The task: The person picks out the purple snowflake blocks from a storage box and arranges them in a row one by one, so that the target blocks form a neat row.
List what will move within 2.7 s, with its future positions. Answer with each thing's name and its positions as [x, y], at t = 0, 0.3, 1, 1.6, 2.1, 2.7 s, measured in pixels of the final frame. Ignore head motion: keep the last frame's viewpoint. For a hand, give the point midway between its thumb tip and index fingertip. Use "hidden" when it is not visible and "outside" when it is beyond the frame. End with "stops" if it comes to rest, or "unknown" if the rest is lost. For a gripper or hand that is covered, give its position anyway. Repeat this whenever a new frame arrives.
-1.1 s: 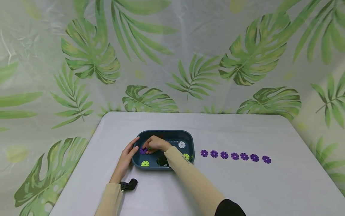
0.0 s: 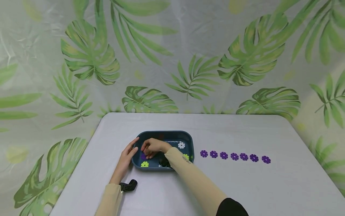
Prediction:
purple snowflake block: [143, 156] [142, 158] [142, 158] [142, 158] [164, 141] [247, 145]
right hand: [146, 151] [146, 154] [145, 154] [145, 154] [166, 138] [249, 141]

